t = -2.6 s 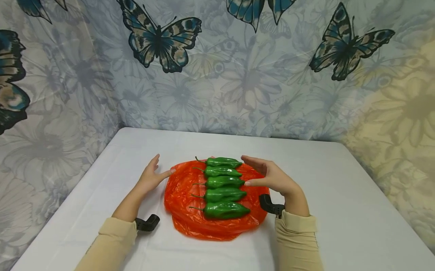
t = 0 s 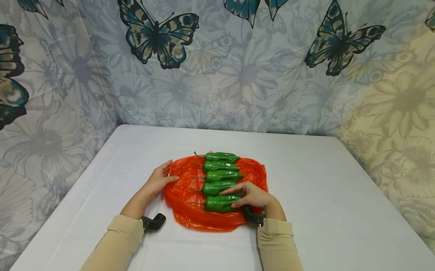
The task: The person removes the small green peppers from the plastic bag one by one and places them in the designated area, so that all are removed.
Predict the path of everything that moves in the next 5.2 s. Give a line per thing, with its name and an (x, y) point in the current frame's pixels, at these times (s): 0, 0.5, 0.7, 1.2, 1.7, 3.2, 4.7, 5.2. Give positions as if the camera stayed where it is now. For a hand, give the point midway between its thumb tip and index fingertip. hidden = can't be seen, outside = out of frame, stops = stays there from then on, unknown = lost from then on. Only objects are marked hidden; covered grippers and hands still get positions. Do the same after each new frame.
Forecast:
green pepper: (225, 203) (229, 188) (232, 182) (242, 173) (250, 171) (286, 152) (280, 148) (281, 149)
right hand: (231, 201) (238, 187) (243, 181) (251, 172) (257, 170) (293, 150) (288, 148) (288, 149)

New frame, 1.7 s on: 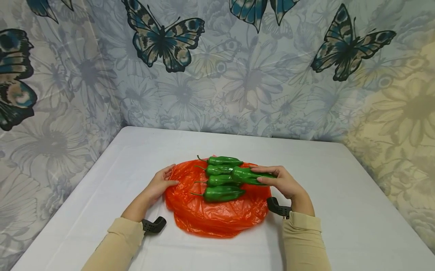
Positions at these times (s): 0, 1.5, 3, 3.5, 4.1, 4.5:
green pepper: (253, 177) (290, 158) (285, 154) stops
right hand: (260, 176) (297, 156) (293, 153) (293, 154) (297, 145) (288, 150)

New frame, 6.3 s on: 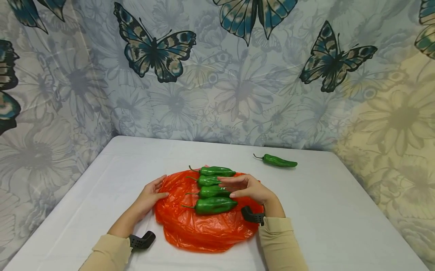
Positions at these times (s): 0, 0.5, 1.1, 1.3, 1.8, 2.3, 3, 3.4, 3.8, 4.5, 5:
green pepper: (215, 205) (215, 205) (215, 205) (215, 206) (214, 208) (214, 209) (214, 207) (217, 205) (218, 198) (234, 188) (252, 183)
right hand: (231, 189) (227, 193) (225, 202) (225, 204) (225, 208) (227, 210) (223, 206) (226, 203) (228, 195) (246, 186) (264, 182)

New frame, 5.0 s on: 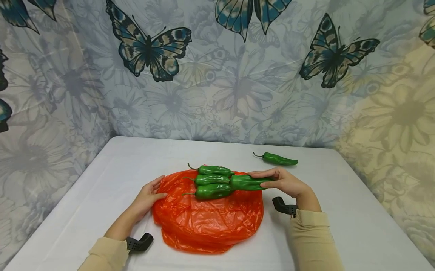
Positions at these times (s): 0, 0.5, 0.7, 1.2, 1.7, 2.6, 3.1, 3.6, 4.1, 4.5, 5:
green pepper: (251, 183) (266, 175) (271, 171) (283, 167) (285, 169) (281, 173) stops
right hand: (263, 182) (277, 173) (283, 169) (294, 166) (297, 167) (292, 173) (291, 174) (294, 170) (288, 161) (272, 163) (249, 166)

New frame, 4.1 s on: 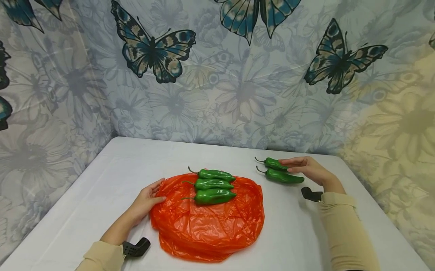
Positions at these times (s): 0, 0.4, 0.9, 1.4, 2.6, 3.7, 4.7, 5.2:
right hand: (291, 167) (275, 169) (251, 171) (233, 178) (223, 195) (224, 203) (224, 204) (227, 196)

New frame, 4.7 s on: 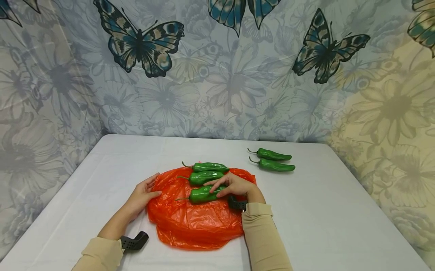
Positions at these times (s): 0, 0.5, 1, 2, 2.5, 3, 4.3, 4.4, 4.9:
green pepper: (209, 194) (213, 187) (238, 175) (278, 166) (287, 175) (285, 180) stops
right hand: (219, 195) (222, 187) (248, 174) (290, 167) (296, 176) (295, 181) (294, 182) (294, 183) (299, 176)

